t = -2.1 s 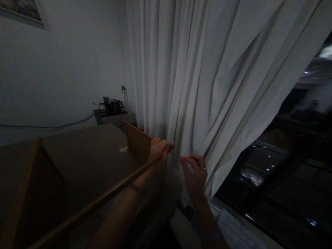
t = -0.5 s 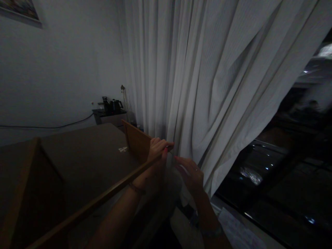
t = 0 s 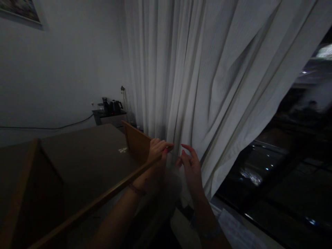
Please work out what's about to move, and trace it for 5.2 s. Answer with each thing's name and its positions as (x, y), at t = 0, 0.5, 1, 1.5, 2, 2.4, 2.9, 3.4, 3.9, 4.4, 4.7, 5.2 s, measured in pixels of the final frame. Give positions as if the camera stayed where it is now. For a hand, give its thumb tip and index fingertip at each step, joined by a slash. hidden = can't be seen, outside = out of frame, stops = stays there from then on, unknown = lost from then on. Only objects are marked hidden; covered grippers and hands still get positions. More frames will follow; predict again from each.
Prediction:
right hand: (183, 151)/(181, 146) (178, 156)/(175, 169) (179, 160)/(176, 158) (178, 159)/(175, 158) (180, 157)/(181, 154) (178, 155)/(176, 166) (176, 162)/(175, 162) (178, 162)/(174, 158) (183, 151)/(178, 144) (178, 157)/(175, 160) (177, 157)/(173, 165) (180, 154)/(176, 173)

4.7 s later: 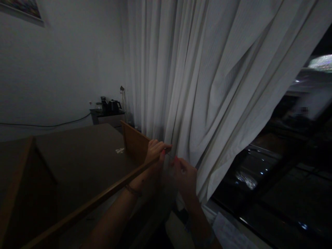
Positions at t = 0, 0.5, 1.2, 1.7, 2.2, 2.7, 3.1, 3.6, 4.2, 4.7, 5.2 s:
right hand: (175, 158)/(170, 166) (177, 156)/(173, 175) (176, 158)/(173, 154) (173, 165)/(167, 158) (177, 163)/(174, 158) (178, 163)/(175, 158) (178, 161)/(178, 153) (176, 165)/(174, 165) (177, 163)/(180, 155) (179, 162)/(175, 158) (178, 160)/(174, 156)

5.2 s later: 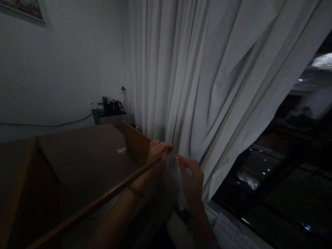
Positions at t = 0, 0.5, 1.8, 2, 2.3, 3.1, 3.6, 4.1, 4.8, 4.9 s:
right hand: (180, 160)/(177, 157) (181, 159)/(177, 156) (180, 163)/(185, 152) (179, 164)/(178, 157) (182, 164)/(177, 157) (180, 163)/(178, 156) (178, 167)/(175, 166) (180, 163)/(178, 159) (182, 163)/(182, 154) (182, 164)/(183, 155)

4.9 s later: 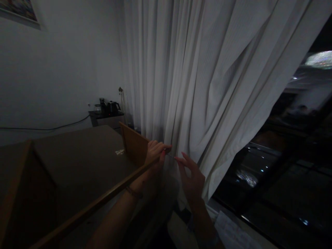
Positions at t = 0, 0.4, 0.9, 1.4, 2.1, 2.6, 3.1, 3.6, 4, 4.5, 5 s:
right hand: (180, 164)/(181, 155) (177, 167)/(174, 166) (179, 164)/(181, 153) (179, 160)/(177, 160) (178, 163)/(176, 158) (180, 162)/(178, 160) (181, 169)/(175, 164) (180, 159)/(179, 151) (179, 159)/(179, 161) (180, 158)/(180, 154) (182, 158)/(176, 158)

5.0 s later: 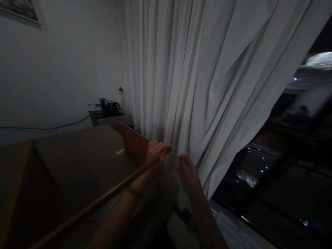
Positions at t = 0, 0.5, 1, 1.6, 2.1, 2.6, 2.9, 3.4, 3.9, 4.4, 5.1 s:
right hand: (182, 158)/(177, 158) (181, 158)/(176, 159) (179, 160)/(178, 159) (179, 161)/(181, 150) (181, 162)/(173, 157) (178, 159)/(172, 161) (183, 155)/(182, 149) (178, 162)/(177, 161) (178, 160)/(177, 155) (180, 157)/(177, 154) (178, 158)/(173, 157)

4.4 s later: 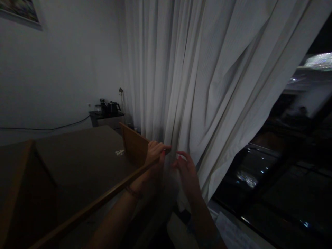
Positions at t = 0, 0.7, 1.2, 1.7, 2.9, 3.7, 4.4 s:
right hand: (179, 157)/(177, 154) (178, 158)/(173, 157) (177, 162)/(176, 158) (176, 161)/(173, 154) (180, 154)/(179, 146) (177, 155)/(177, 147) (174, 163)/(171, 161)

